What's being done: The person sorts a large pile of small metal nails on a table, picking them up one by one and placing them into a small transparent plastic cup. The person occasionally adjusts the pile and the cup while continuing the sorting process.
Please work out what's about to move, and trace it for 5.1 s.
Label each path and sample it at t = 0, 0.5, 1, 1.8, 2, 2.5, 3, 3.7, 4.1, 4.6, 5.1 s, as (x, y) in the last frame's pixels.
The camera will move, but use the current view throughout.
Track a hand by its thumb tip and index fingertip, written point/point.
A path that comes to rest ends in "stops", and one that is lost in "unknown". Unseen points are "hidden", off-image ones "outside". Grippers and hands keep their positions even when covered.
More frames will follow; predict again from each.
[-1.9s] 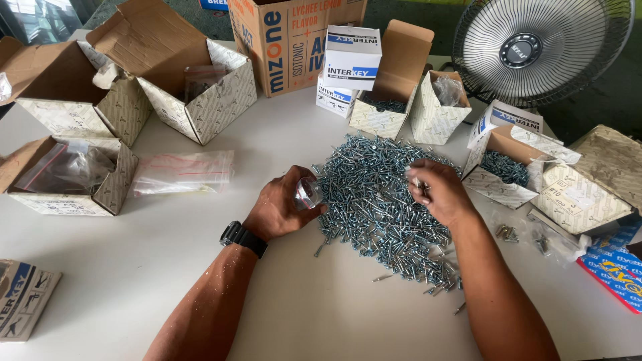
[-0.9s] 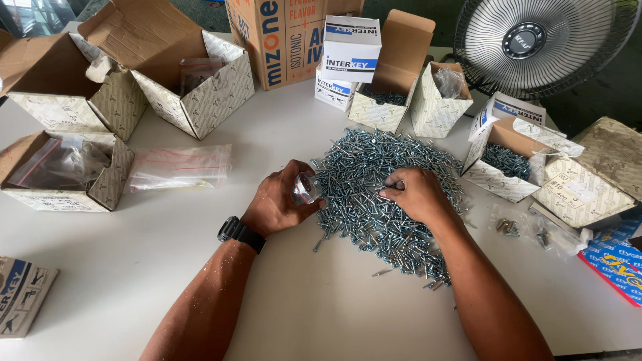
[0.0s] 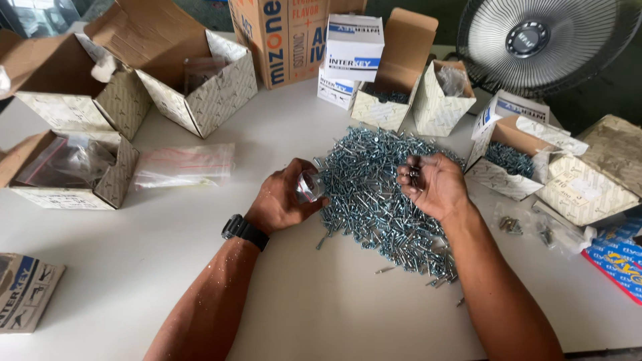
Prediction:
small clear plastic bag: (310, 187) (309, 186) (309, 187) (310, 186) (310, 186) (309, 186) (309, 186) (301, 177) stops
handful of small metal nails: (414, 175) (414, 182) (415, 189) (414, 178) (406, 189) (408, 182) (410, 176) (317, 159) (315, 166) hidden hidden
left hand: (325, 201)/(314, 173) (325, 203)/(315, 174) (325, 202)/(314, 173) (325, 202)/(314, 174) (325, 203)/(314, 174) (324, 202)/(313, 174) (327, 202)/(313, 171) (321, 192)/(303, 162) stops
right hand: (420, 157)/(411, 161) (386, 188)/(384, 183) (401, 168)/(396, 178) (415, 163)/(403, 167) (394, 169)/(391, 170) (383, 179)/(380, 178) (419, 162)/(405, 154) (327, 136)/(317, 131) (328, 140)/(319, 134) (321, 142)/(309, 130) (315, 183)/(311, 175)

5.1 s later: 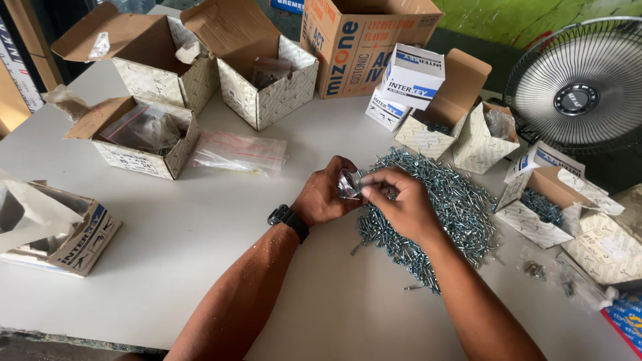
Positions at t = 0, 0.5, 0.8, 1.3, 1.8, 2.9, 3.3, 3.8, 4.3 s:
handful of small metal nails: hidden hidden hidden hidden hidden (486, 214) (480, 215) (473, 217) (487, 221)
right hand: (367, 192)/(364, 184) (369, 207)/(365, 206) (384, 184)/(382, 179) (389, 226)/(393, 193) (478, 221)/(480, 204) (486, 213)/(486, 198) (455, 211)/(453, 201) (473, 214)/(476, 207) (485, 200)/(483, 204)

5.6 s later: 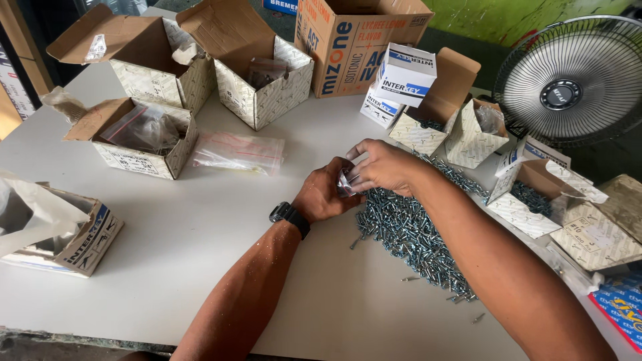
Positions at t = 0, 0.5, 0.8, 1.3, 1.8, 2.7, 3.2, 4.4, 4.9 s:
small clear plastic bag: (346, 183) (344, 180) (321, 160) (333, 170) (338, 172) (344, 182) (344, 183) (344, 182) (349, 181)
left hand: (363, 201)/(350, 173) (363, 198)/(351, 168) (346, 162)/(331, 149) (358, 181)/(342, 158) (360, 185)/(345, 162) (362, 197)/(352, 172) (363, 200)/(351, 175) (363, 198)/(351, 175) (372, 200)/(360, 172)
right hand: (360, 181)/(347, 160) (378, 167)/(374, 154) (471, 209)/(465, 200) (469, 186)/(466, 175) (458, 195)/(449, 183) (469, 204)/(468, 193) (459, 205)/(456, 194) (474, 204)/(472, 193) (475, 199)/(459, 184)

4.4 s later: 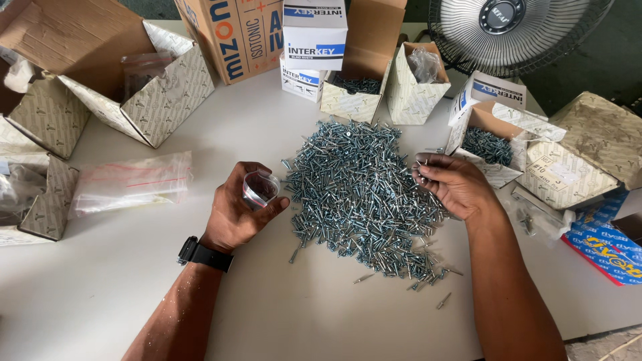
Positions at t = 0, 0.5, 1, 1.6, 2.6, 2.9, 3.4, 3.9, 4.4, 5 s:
handful of small metal nails: (422, 171) (408, 168) (275, 175) hidden hidden hidden hidden hidden hidden hidden
right hand: (421, 169)/(418, 157) (417, 168)/(400, 152) (288, 183)/(265, 151) (321, 158)/(313, 128) (421, 175)/(418, 160) (428, 169)/(427, 153) (432, 169)/(433, 155) (409, 182)/(406, 169) (421, 182)/(425, 164) (427, 173)/(429, 160)

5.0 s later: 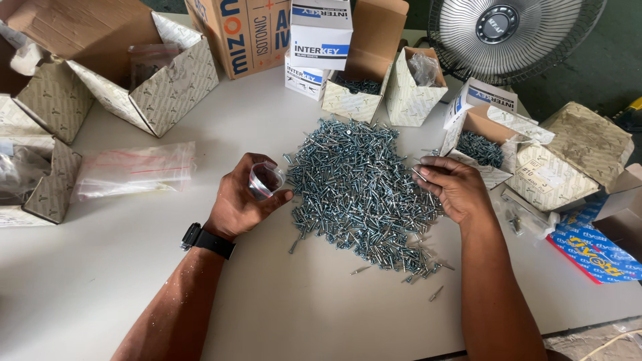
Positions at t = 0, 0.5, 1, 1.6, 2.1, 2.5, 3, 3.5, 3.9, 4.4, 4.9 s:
small clear plastic bag: (265, 180) (267, 180) (267, 180) (250, 165) (267, 177) (265, 174) (265, 175) (265, 176) (253, 169) (274, 186) (272, 183)
handful of small metal nails: (420, 173) (357, 171) (280, 167) hidden hidden hidden hidden hidden hidden hidden hidden
handful of small metal nails: hidden hidden hidden hidden hidden hidden (379, 185) (376, 184) (373, 184) (370, 183) (284, 166)
left hand: (291, 194)/(273, 170) (293, 198)/(274, 166) (293, 199)/(273, 166) (279, 174)/(261, 155) (294, 196)/(275, 162) (291, 192)/(271, 162) (290, 193)/(272, 162) (291, 194)/(272, 163) (281, 181)/(263, 155) (296, 206)/(279, 169) (294, 203)/(275, 167)
right hand: (419, 172)/(422, 160) (361, 169)/(356, 155) (289, 164)/(269, 144) (343, 170)/(339, 151) (338, 201)/(334, 188) (352, 191)/(347, 185) (375, 177)/(368, 169) (346, 194)/(343, 186) (349, 194)/(349, 187) (370, 170)/(369, 171) (288, 169)/(273, 157)

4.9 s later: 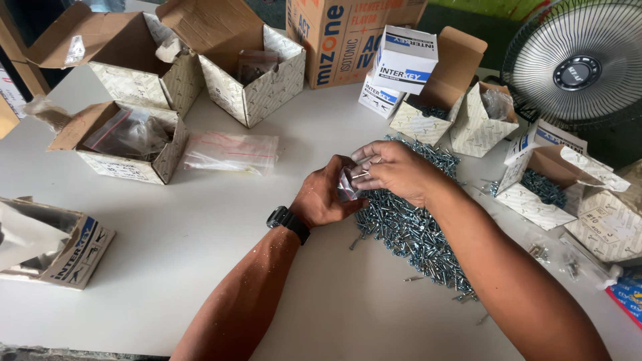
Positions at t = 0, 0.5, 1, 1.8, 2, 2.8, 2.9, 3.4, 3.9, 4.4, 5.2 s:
right hand: (366, 173)/(352, 161) (359, 178)/(351, 156) (388, 212)/(390, 204) (464, 189)/(463, 181) (457, 200)/(454, 187) (448, 195)/(446, 188) (446, 189)/(447, 182) (356, 170)/(350, 163) (446, 200)/(449, 187) (442, 202)/(441, 195) (454, 199)/(454, 184)

